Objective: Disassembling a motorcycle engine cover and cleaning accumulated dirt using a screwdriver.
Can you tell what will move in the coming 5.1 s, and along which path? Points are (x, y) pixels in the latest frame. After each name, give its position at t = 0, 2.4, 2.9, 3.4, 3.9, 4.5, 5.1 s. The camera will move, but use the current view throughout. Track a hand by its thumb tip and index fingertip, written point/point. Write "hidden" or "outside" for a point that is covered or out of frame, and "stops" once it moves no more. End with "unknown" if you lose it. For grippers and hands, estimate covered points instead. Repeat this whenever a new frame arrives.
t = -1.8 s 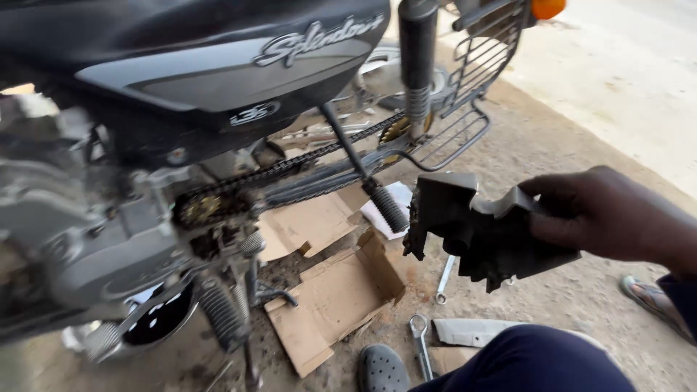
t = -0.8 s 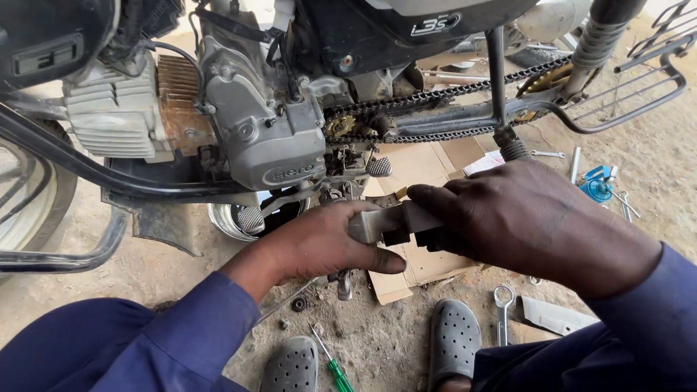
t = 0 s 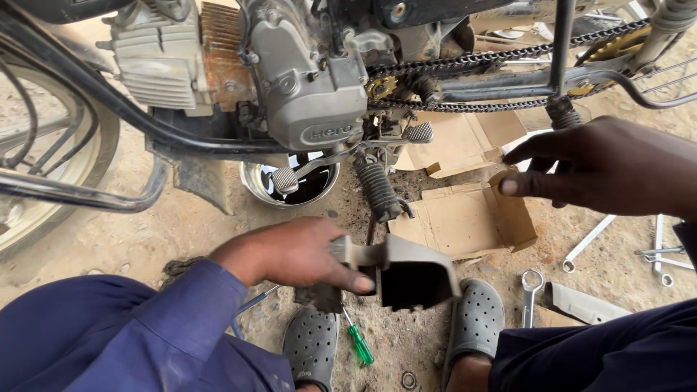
grey metal sprocket cover: (390, 274) (506, 90) (497, 100) (522, 117) (508, 83) (507, 74) (505, 104)
green-handled screwdriver: (355, 334) hidden (505, 210) (474, 222) (490, 208) (581, 114) (565, 125)
left hand: (365, 292)/(342, 270) (485, 117)/(465, 126) (488, 109)/(483, 105) (506, 123)/(502, 122) (497, 88)/(494, 82) (496, 81)/(485, 66) (498, 81)/(493, 99)

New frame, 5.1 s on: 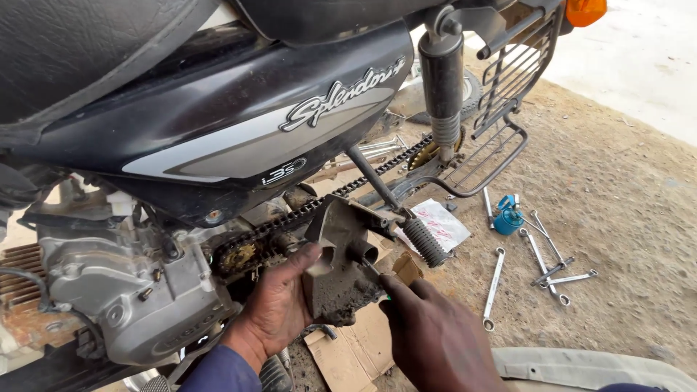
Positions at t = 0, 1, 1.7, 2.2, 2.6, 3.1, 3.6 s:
grey metal sprocket cover: (342, 259) (330, 308) (332, 316) (321, 310) (324, 312) (325, 314) (321, 307)
green-handled screwdriver: (383, 281) (375, 302) (384, 334) (363, 373) (372, 339) (376, 348) (368, 343)
left hand: (320, 255)/(336, 248) (305, 266)/(342, 273) (305, 268)/(333, 278) (302, 263)/(332, 272) (302, 265)/(333, 275) (304, 269)/(337, 278) (296, 261)/(326, 269)
right hand: (389, 309)/(381, 278) (405, 339)/(377, 304) (396, 380)/(381, 352) (385, 386)/(370, 366) (387, 382)/(374, 364) (385, 385)/(372, 366) (387, 379)/(372, 358)

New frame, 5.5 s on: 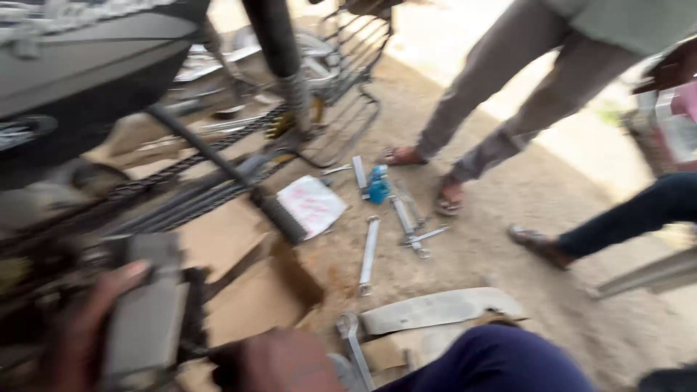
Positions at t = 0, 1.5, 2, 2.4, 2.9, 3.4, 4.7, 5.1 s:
grey metal sprocket cover: (150, 314) (112, 325) (110, 324) (108, 333) (105, 332) (113, 323) (113, 331) (100, 328)
green-handled screwdriver: hidden (214, 314) (220, 303) (221, 327) (221, 331) (230, 312) (224, 322) (218, 327)
left hand: (144, 288)/(179, 292) (75, 280)/(133, 266) (79, 285)/(135, 263) (65, 293)/(126, 267) (69, 292)/(131, 264) (69, 293)/(128, 248) (73, 297)/(123, 247) (76, 291)/(126, 250)
right hand: outside/(235, 386) (234, 331)/(222, 315) (240, 331)/(219, 306) (240, 344)/(218, 315) (241, 344)/(224, 316) (244, 334)/(227, 306) (243, 337)/(223, 312) (243, 344)/(228, 323)

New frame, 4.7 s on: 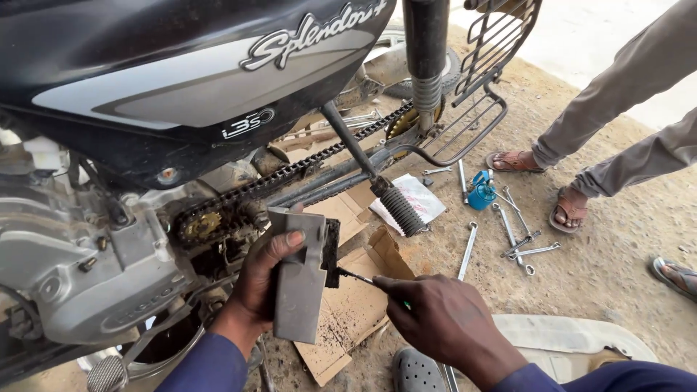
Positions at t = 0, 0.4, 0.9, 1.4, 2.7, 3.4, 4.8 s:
green-handled screwdriver: (377, 284) (370, 287) (374, 295) (374, 303) (365, 260) (359, 269) (376, 254)
left hand: (294, 236)/(308, 211) (289, 234)/(307, 214) (298, 237)/(305, 213) (293, 236)/(312, 218) (301, 236)/(317, 219) (287, 234)/(309, 230) (287, 225)/(315, 231)
right hand: (393, 300)/(374, 276) (391, 306)/(377, 287) (389, 309)/(376, 294) (387, 313)/(378, 298) (390, 278)/(361, 253) (376, 279)/(357, 261) (395, 277)/(377, 262)

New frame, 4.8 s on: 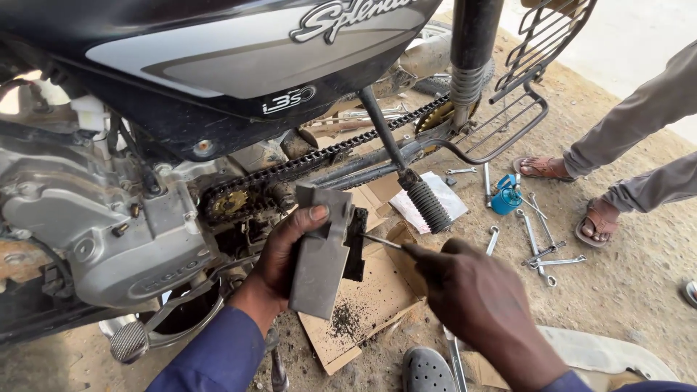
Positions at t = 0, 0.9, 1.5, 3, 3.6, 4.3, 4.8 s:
green-handled screwdriver: (403, 248) (403, 273) (380, 283) (388, 287) (401, 287) (407, 282) (396, 278)
right hand: (422, 273)/(403, 256) (426, 292)/(412, 289) (401, 300)/(386, 286) (408, 302)/(394, 291) (420, 301)/(412, 290) (425, 298)/(414, 286) (409, 300)/(404, 288)

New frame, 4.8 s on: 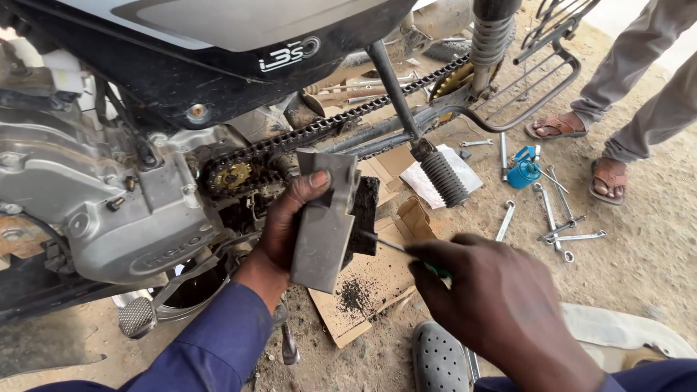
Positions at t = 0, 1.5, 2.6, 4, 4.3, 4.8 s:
grey metal sprocket cover: (330, 218) (330, 229) (340, 243) (332, 243) (346, 238) (348, 236)
green-handled screwdriver: (408, 253) (386, 281) (392, 279) (400, 251) (401, 284) (391, 301)
left hand: (321, 179)/(344, 189) (319, 183)/(341, 188) (340, 211)/(356, 171) (318, 193)/(350, 185) (335, 195)/(355, 200) (341, 194)/(361, 207)
right hand: (422, 275)/(416, 262) (405, 294)/(394, 273) (403, 295)/(390, 280) (413, 269)/(392, 253) (413, 301)/(398, 286) (403, 320)/(382, 303)

